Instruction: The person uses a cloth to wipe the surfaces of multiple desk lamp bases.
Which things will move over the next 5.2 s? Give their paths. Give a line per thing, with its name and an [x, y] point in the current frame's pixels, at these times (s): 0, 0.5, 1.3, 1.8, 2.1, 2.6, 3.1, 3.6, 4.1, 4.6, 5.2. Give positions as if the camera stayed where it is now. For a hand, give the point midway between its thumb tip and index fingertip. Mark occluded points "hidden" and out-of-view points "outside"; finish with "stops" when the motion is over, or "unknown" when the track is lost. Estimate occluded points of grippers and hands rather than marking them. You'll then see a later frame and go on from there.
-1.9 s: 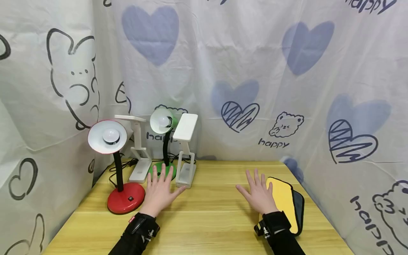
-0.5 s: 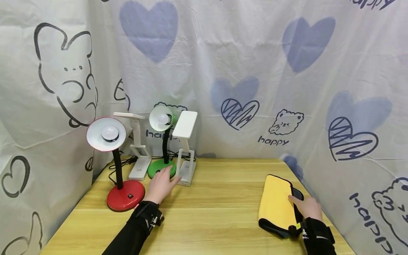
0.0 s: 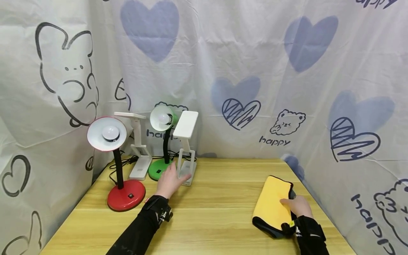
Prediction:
white folding desk lamp: [186, 146] [186, 146] [203, 151] [215, 158] [215, 158] [214, 159] [216, 161] stops
yellow and black cloth: [273, 205] [275, 200] [278, 194] [278, 194] [278, 193] [277, 192] [280, 190] [279, 188] [253, 170] [234, 189] [223, 190]
left hand: [180, 168] [183, 170] [196, 175] [206, 182] [206, 181] [205, 176] [205, 182] stops

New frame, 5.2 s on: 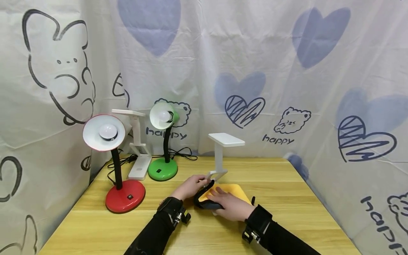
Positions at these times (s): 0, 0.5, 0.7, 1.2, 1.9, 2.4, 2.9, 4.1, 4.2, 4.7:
yellow and black cloth: [228, 192] [223, 185] [224, 188] [222, 202] [222, 189] [221, 187] [219, 191] [219, 185] [220, 186] [220, 197]
right hand: [208, 204] [207, 198] [210, 202] [217, 218] [206, 202] [202, 196] [203, 204] [203, 192] [203, 193] [204, 209]

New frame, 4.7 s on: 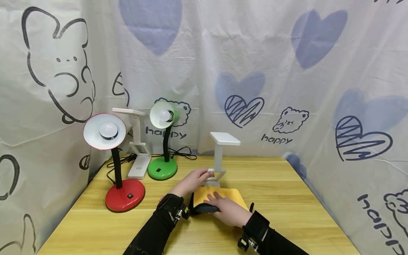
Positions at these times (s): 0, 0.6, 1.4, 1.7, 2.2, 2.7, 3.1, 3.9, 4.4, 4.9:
yellow and black cloth: [220, 195] [220, 202] [219, 184] [219, 187] [220, 200] [219, 197] [219, 186] [217, 194] [226, 200] [250, 177]
right hand: [205, 207] [206, 215] [204, 192] [203, 195] [205, 213] [205, 209] [204, 193] [206, 206] [236, 205] [250, 171]

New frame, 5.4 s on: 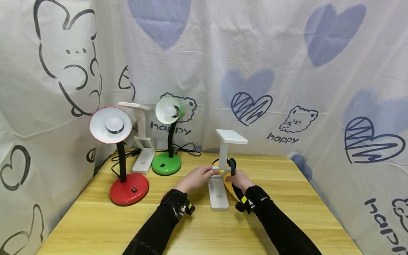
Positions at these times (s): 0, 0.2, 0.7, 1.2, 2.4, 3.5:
yellow and black cloth: [231, 181] [230, 182] [230, 185] [234, 201] [233, 184] [239, 204]
right hand: [225, 178] [222, 179] [228, 185] [232, 202] [230, 181] [240, 204]

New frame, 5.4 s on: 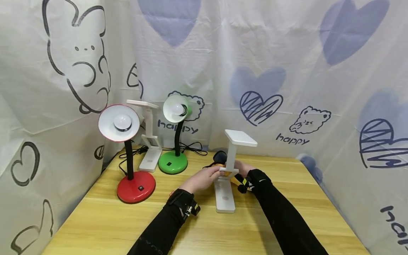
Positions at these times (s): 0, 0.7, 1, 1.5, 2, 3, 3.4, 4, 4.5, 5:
yellow and black cloth: hidden [237, 177] [242, 177] [236, 177] [217, 162] [239, 177] [216, 161] [222, 163] [238, 178] [222, 160]

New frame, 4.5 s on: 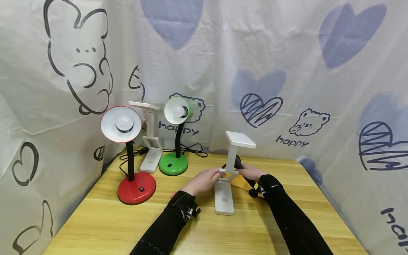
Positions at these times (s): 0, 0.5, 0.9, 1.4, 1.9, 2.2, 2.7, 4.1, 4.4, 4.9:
yellow and black cloth: [238, 179] [222, 162] [223, 162] [240, 181] [242, 196] [244, 206] [245, 209] [245, 209] [242, 216] [231, 209]
right hand: [231, 170] [224, 172] [223, 172] [233, 171] [235, 183] [237, 193] [239, 193] [235, 193] [226, 200] [225, 211]

